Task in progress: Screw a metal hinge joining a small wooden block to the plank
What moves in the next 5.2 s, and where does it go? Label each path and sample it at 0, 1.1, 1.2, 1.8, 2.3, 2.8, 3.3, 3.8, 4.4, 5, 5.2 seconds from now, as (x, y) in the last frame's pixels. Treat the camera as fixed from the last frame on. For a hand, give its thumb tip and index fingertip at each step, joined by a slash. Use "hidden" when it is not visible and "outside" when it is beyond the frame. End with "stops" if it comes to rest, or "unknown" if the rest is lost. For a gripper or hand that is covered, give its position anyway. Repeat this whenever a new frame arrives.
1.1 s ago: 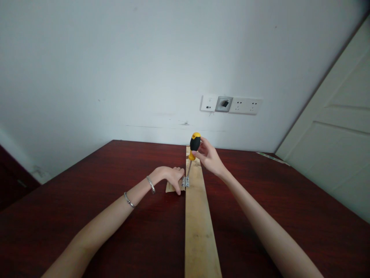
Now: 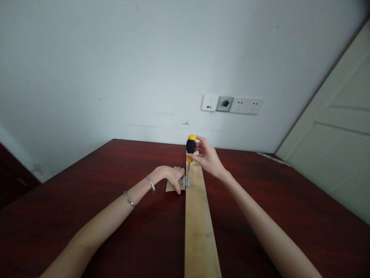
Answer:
left hand: (179, 196)/(183, 176) (179, 196)/(184, 177) (180, 196)/(184, 177) (178, 195)/(183, 177) (187, 149)/(190, 146) (184, 171)/(180, 172) (177, 180)/(176, 179) (176, 178)/(174, 177) (176, 177)/(175, 177) (172, 174)/(171, 175) (171, 174)/(169, 175)
right hand: (188, 156)/(193, 137) (193, 153)/(193, 131) (191, 151)/(192, 131) (194, 148)/(189, 134) (193, 146)/(187, 133) (192, 147)/(185, 133) (192, 147)/(188, 134) (191, 148)/(188, 134) (189, 148)/(189, 134) (191, 146)/(190, 134) (193, 148)/(190, 131)

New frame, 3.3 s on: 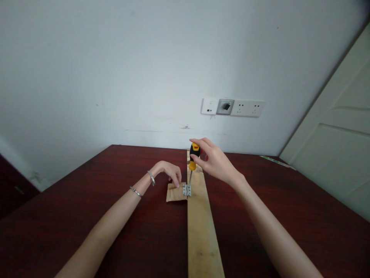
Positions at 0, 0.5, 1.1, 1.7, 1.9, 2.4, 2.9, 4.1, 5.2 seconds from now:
left hand: (178, 189)/(177, 187) (177, 187)/(175, 186) (177, 186)/(176, 186) (172, 184)/(171, 184) (171, 183)/(170, 183) (172, 183)/(169, 184) (172, 182)/(170, 184) (172, 184)/(165, 184) (171, 184)/(166, 185)

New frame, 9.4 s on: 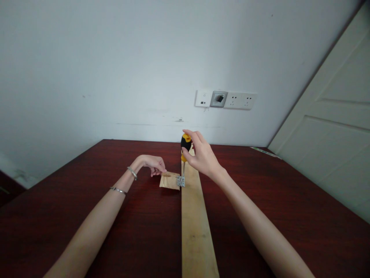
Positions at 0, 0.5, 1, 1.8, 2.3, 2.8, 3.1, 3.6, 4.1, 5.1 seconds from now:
yellow and black screwdriver: (184, 157) (185, 157) (185, 156) (185, 157) (185, 157) (187, 154) (199, 151) (202, 167) (201, 171) (196, 175)
left hand: (166, 174)/(161, 175) (166, 174)/(161, 176) (166, 174)/(161, 175) (166, 174)/(161, 176) (167, 174)/(161, 176) (166, 175)/(160, 176) (166, 175)/(164, 176) (181, 179)/(182, 177) stops
right hand: (184, 149)/(181, 132) (182, 149)/(181, 133) (181, 148)/(181, 133) (182, 149)/(181, 132) (185, 149)/(180, 131) (188, 145)/(186, 126) (198, 135)/(202, 120) (200, 152)/(198, 154) (198, 155)/(194, 155) (190, 161)/(189, 161)

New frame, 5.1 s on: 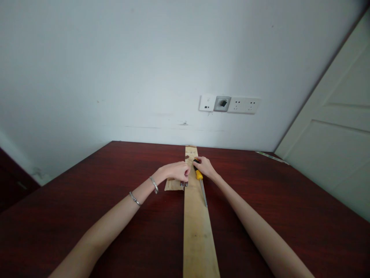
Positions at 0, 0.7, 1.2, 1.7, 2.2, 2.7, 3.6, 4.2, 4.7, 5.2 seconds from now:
small metal screw: hidden hidden hidden hidden hidden (189, 182) (151, 156) hidden hidden hidden
left hand: (185, 180)/(185, 178) (185, 181)/(184, 180) (185, 180)/(185, 180) (188, 178)/(187, 178) (189, 178)/(187, 178) (189, 178)/(187, 178) (152, 155)/(152, 156) (133, 159)/(132, 162) (133, 156)/(130, 157) (145, 132)/(147, 133)

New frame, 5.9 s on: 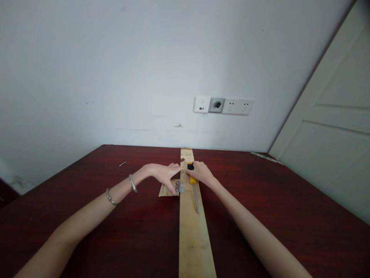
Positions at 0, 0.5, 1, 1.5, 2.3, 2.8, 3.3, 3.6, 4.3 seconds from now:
yellow and black screwdriver: (193, 182) (197, 174) (194, 157) (187, 161) (183, 164) stops
left hand: (174, 194)/(187, 173) (177, 197)/(185, 177) (177, 200)/(182, 179) (176, 199)/(181, 182) stops
right hand: (186, 170)/(191, 169) (191, 160)/(191, 159) (193, 149)/(198, 132) (187, 153)/(191, 135) (182, 158)/(185, 138) (180, 158)/(183, 139) (180, 157)/(180, 141) stops

